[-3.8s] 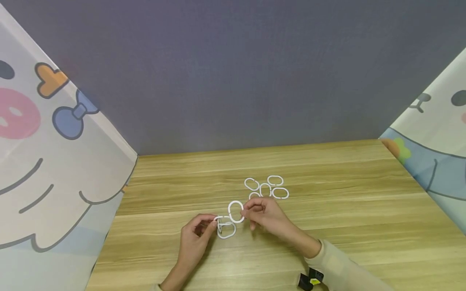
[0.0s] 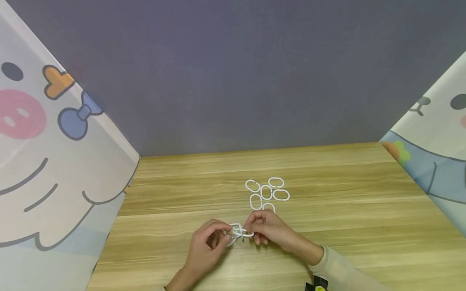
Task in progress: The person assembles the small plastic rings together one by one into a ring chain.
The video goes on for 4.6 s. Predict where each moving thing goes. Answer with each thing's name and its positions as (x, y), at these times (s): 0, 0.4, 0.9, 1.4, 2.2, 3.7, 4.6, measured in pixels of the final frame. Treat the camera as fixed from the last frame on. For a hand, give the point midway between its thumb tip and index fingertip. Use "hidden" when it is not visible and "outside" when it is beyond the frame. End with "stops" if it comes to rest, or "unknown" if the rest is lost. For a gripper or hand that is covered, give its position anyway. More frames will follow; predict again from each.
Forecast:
right hand: (246, 236) (246, 238) (250, 229) (264, 215) (272, 207) (272, 211) (272, 213)

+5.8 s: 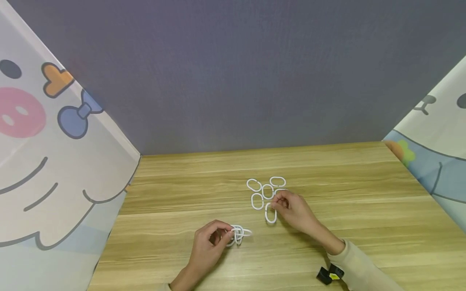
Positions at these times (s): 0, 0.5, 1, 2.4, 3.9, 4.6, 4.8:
white plastic ring: (271, 213) (268, 212) (260, 219) (248, 232) (255, 219) (251, 223) (250, 224)
right hand: (273, 209) (272, 209) (262, 216) (249, 229) (262, 221) (259, 227) (257, 229)

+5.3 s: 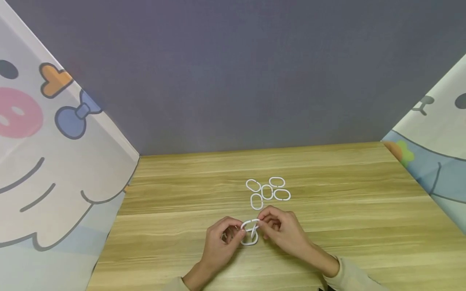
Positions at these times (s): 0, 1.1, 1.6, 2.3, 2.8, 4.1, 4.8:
right hand: (257, 229) (267, 208) (270, 200) (281, 192) (283, 193) (285, 195) (283, 190)

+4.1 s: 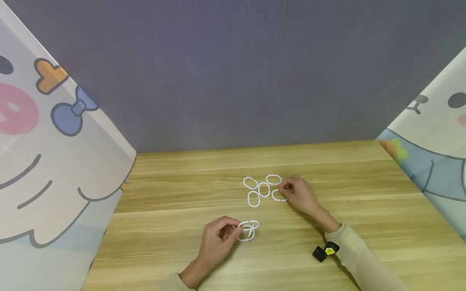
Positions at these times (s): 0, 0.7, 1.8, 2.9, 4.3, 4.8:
white plastic ring: (280, 195) (277, 191) (265, 203) (255, 221) (258, 211) (254, 215)
right hand: (281, 192) (280, 187) (271, 203) (262, 222) (264, 212) (261, 218)

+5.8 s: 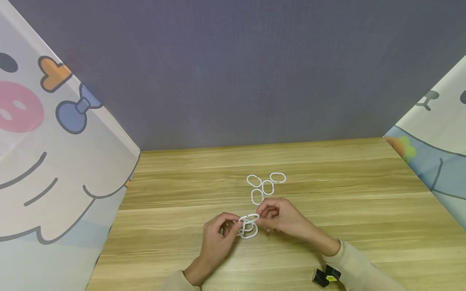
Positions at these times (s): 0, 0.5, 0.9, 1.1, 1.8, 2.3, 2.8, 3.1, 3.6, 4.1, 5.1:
white plastic ring: (257, 196) (257, 196) (257, 196) (257, 196) (257, 197) (257, 198) (260, 199) (263, 205) (261, 205) (260, 203) (263, 200)
right hand: (258, 225) (269, 204) (265, 197) (262, 196) (255, 200) (255, 201) (258, 203) (261, 202) (260, 204) (263, 200) (270, 201)

